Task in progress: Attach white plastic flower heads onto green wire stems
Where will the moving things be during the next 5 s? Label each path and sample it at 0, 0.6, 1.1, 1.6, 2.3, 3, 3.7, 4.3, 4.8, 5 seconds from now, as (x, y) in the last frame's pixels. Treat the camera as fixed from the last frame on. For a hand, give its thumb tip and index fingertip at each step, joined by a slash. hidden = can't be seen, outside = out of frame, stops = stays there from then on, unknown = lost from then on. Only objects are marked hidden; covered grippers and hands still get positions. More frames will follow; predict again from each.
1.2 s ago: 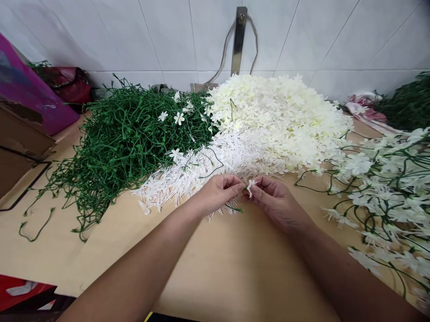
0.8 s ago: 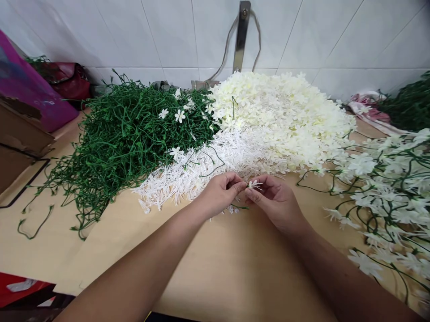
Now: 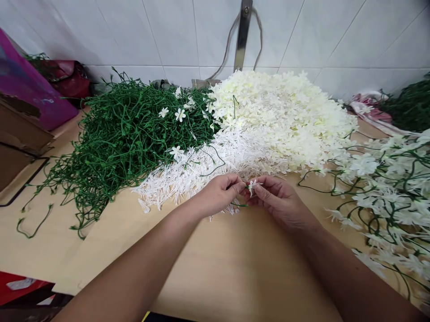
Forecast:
green wire stem: (236, 205) (240, 203) (241, 204) (241, 201) (198, 154) (170, 287) (189, 286) (206, 289) (210, 284) (215, 264)
white plastic flower head: (252, 187) (252, 193) (250, 193) (252, 184) (232, 203) (205, 230) (224, 236) (241, 243) (241, 240) (248, 232)
left hand: (247, 184)/(242, 195) (256, 188)/(244, 197) (254, 190)/(245, 197) (250, 180)/(248, 185) (189, 146)/(191, 140) (165, 244)/(168, 241) (190, 246)/(189, 243) (218, 249)/(209, 242) (226, 253)/(216, 247) (227, 233)/(223, 229)
right hand: (255, 187)/(251, 188) (253, 195)/(256, 197) (248, 194)/(256, 196) (254, 184)/(260, 189) (283, 180)/(282, 182) (281, 170)/(281, 165) (290, 168)/(281, 166) (302, 175)/(290, 174) (294, 180)/(286, 181) (289, 185)/(284, 182)

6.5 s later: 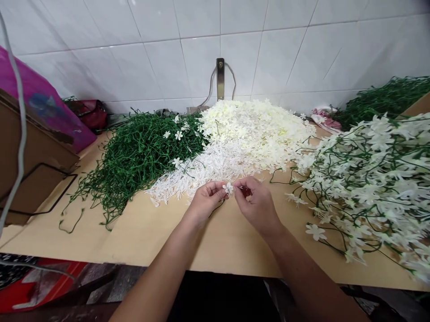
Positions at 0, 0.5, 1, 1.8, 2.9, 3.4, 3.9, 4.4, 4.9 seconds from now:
green wire stem: (216, 207) hidden hidden (209, 198) (208, 199) (209, 198) (214, 215) (191, 188) (188, 235)
white plastic flower head: hidden (227, 210) hidden hidden (222, 198) (224, 198) (225, 200) (203, 201) (200, 239)
white plastic flower head: (228, 188) (220, 199) (228, 207) (230, 206) (230, 214) (228, 213) (235, 216) (218, 219) (205, 211)
thin white plastic stamen: hidden (235, 186) (231, 208) (232, 207) (233, 215) (233, 214) (241, 213) hidden hidden
left hand: (232, 191)/(228, 188) (218, 201)/(219, 199) (222, 209)/(222, 212) (226, 212)/(229, 212) (232, 211)/(227, 214) (231, 211)/(226, 214) (212, 202)/(209, 198) (195, 189)/(192, 190) (199, 214)/(198, 218)
right hand: (237, 189)/(235, 190) (237, 189)/(238, 189) (232, 213)/(231, 212) (235, 212)/(234, 211) (228, 218)/(230, 211) (229, 216)/(232, 215) (235, 214)/(237, 214) (217, 220)/(220, 220) (206, 211)/(210, 210)

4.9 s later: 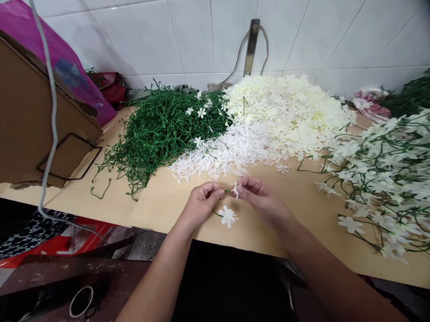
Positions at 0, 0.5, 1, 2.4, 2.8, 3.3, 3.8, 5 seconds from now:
green wire stem: (215, 210) (217, 210) (218, 212) (230, 211) (228, 210) (226, 215) (227, 214) (216, 200)
white plastic flower head: (228, 216) (231, 215) (232, 221) (242, 215) (243, 215) (243, 220) (242, 218) (248, 218)
white plastic flower head: (236, 189) (236, 192) (234, 194) (236, 199) (235, 195) (238, 198) (238, 197) (246, 194)
left hand: (228, 191)/(225, 196) (230, 192)/(231, 197) (231, 193)/(229, 197) (235, 196)/(229, 201) (235, 194)/(230, 199) (235, 195)/(232, 201) (233, 193)/(231, 200) (206, 195)/(210, 190)
right hand: (238, 188)/(240, 188) (238, 192)/(240, 194) (235, 193)/(239, 196) (234, 201)/(240, 203) (234, 198)/(239, 199) (239, 197)/(242, 197) (238, 198)/(241, 198) (245, 194)/(249, 196)

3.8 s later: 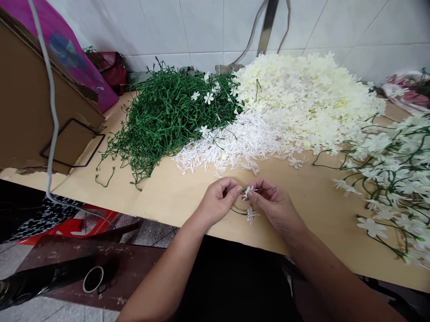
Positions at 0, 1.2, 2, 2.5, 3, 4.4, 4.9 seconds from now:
green wire stem: (234, 209) (223, 195) (244, 208) (247, 209) hidden hidden hidden
white plastic flower head: (251, 215) (258, 215) (261, 214) (270, 226) hidden hidden hidden
white plastic flower head: (247, 192) (257, 189) (256, 193) (268, 193) hidden hidden hidden
green wire stem: hidden hidden hidden hidden hidden (226, 179) (227, 196)
left hand: (241, 188)/(239, 194) (212, 190)/(217, 184) (254, 193)/(250, 201) (258, 190)/(251, 200) (256, 193)/(254, 203) (227, 169)/(231, 169) (226, 169)/(229, 170)
right hand: (247, 193)/(250, 193) (256, 189)/(259, 191) (256, 193)/(258, 194) (270, 192)/(273, 194) outside (249, 180)/(241, 185) (250, 199)/(244, 203)

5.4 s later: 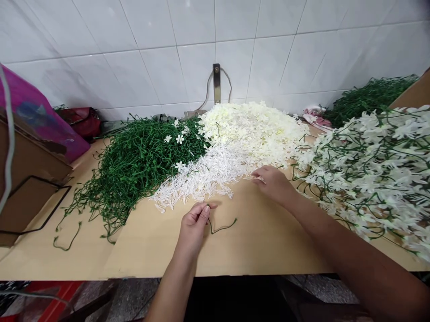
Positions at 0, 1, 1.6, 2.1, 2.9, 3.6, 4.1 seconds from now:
white plastic flower head: (258, 181) (236, 181) (206, 190) (207, 191) (208, 192) (211, 194) (213, 193)
left hand: (211, 206)/(215, 206) (201, 193)/(206, 185) (202, 188)/(200, 188) (208, 190)/(205, 188) (211, 193)/(207, 191) (213, 194)/(210, 194) (213, 195)/(210, 189)
right hand: (254, 180)/(251, 178) (234, 181)/(233, 181) (211, 190)/(210, 192) (213, 193)/(213, 196) (214, 194)/(213, 198) (216, 196)/(216, 198) (216, 195)/(215, 193)

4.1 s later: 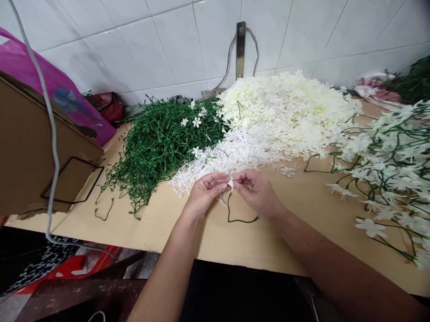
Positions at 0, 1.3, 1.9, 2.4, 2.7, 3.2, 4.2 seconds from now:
green wire stem: (230, 221) (224, 217) (219, 219) (219, 214) (218, 214) stops
left hand: (232, 185)/(228, 178) (231, 190)/(230, 187) (229, 190)/(229, 192) (230, 187)/(227, 191) (230, 187)/(228, 190) (230, 188)/(225, 193) (229, 188)/(225, 194)
right hand: (234, 185)/(234, 182) (236, 189)/(240, 191) stops

